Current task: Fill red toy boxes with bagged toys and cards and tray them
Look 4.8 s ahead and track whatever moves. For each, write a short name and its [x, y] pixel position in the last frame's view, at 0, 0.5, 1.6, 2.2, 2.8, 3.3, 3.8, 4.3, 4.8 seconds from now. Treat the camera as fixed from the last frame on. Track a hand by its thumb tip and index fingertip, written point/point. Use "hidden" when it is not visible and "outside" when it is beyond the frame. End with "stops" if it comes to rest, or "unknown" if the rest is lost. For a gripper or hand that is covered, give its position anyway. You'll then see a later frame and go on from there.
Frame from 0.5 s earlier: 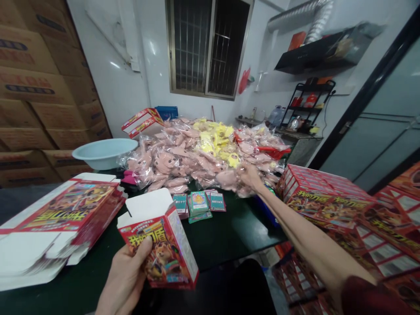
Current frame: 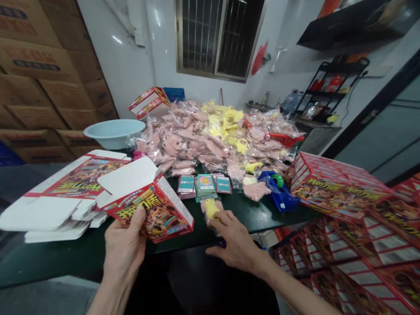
red toy box: [148, 206] [165, 216] [194, 215] [191, 219] [183, 218] [187, 215] [149, 217] [137, 229] [114, 237]
bagged pink and yellow toys: [212, 211] [212, 217] [206, 181] [194, 198] [175, 209] hidden hidden hidden hidden
left hand: [144, 202]/[140, 200] [166, 219]/[158, 215] [198, 215]/[190, 208] [200, 228]/[193, 210] [197, 227]/[192, 212] [199, 232]/[192, 212] [151, 228]/[141, 224] [142, 235]/[134, 232] unknown
right hand: [210, 242]/[210, 229] [212, 219]/[212, 210] [203, 202]/[213, 177] [202, 192]/[212, 196] [191, 216]/[180, 200] [189, 228]/[195, 228] [232, 214]/[228, 214] [227, 188]/[223, 192] [225, 188]/[227, 192]

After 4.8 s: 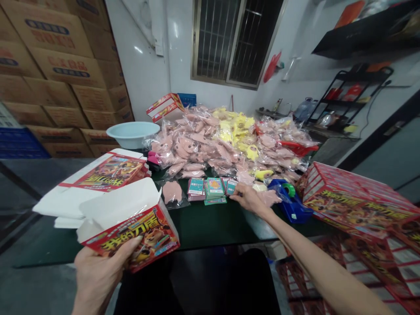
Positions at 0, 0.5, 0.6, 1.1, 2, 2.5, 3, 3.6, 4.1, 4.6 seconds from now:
red toy box: [131, 230] [107, 236] [106, 237] [109, 234] [191, 220] [194, 217] [190, 220] [186, 218] [195, 217] [199, 221]
teal picture cards: [232, 187] [220, 184] [217, 187] [216, 184] [231, 206] [193, 207] [181, 216] [194, 206] [200, 199] [203, 210]
right hand: [234, 194]/[236, 198] [219, 181]/[216, 181] [215, 189]/[215, 186] [216, 189]/[216, 191] [250, 201]/[267, 170] [222, 205]/[211, 197] [202, 221]/[189, 210] [218, 216]/[226, 197] [215, 212]/[216, 196] [226, 216]/[224, 205]

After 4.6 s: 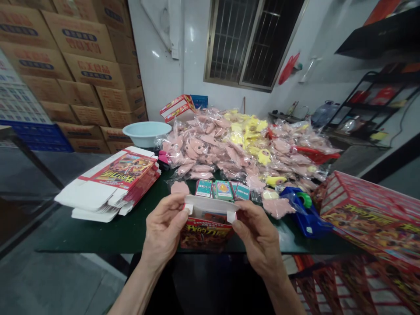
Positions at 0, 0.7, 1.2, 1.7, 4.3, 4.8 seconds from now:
piece of clear tape: hidden hidden hidden hidden [326, 226] [264, 246]
left hand: [188, 210]/[184, 200] [195, 220]/[195, 207] [191, 216]/[195, 212] [189, 221]/[193, 218] unknown
right hand: [236, 223]/[234, 211] [230, 225]/[227, 211] [230, 226]/[219, 218] [229, 235]/[220, 218] [324, 221]/[322, 220] [269, 246]/[269, 241]

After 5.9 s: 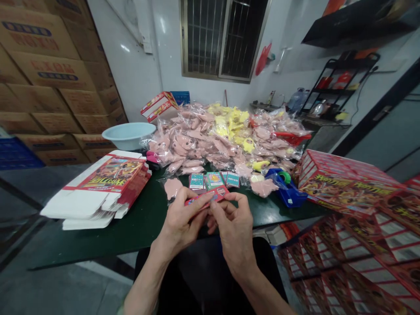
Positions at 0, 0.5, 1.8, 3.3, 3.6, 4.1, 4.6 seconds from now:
red toy box: [207, 201] [208, 199] outside outside outside [384, 170] [375, 165]
left hand: [204, 209]/[214, 195] [208, 199]/[210, 191] [376, 202]/[394, 197] [362, 185]/[369, 178] [360, 185]/[369, 178] [361, 180]/[384, 159] [366, 178]/[372, 169]
right hand: [213, 201]/[227, 200] [210, 199]/[227, 199] outside outside outside [393, 162]/[382, 157] [372, 165]/[361, 160]

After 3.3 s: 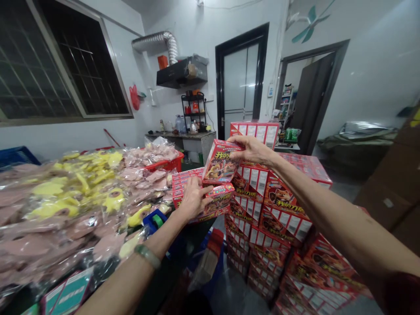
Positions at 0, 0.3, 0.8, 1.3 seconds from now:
red toy box: [222, 162] [225, 166] [215, 179] [211, 176]
left hand: [211, 198]/[213, 189] [211, 199]/[212, 190] [209, 195]/[206, 174] [210, 191]/[211, 181]
right hand: [229, 157]/[226, 150] [229, 163]/[224, 156] [214, 172]/[209, 170] [208, 179]/[205, 175]

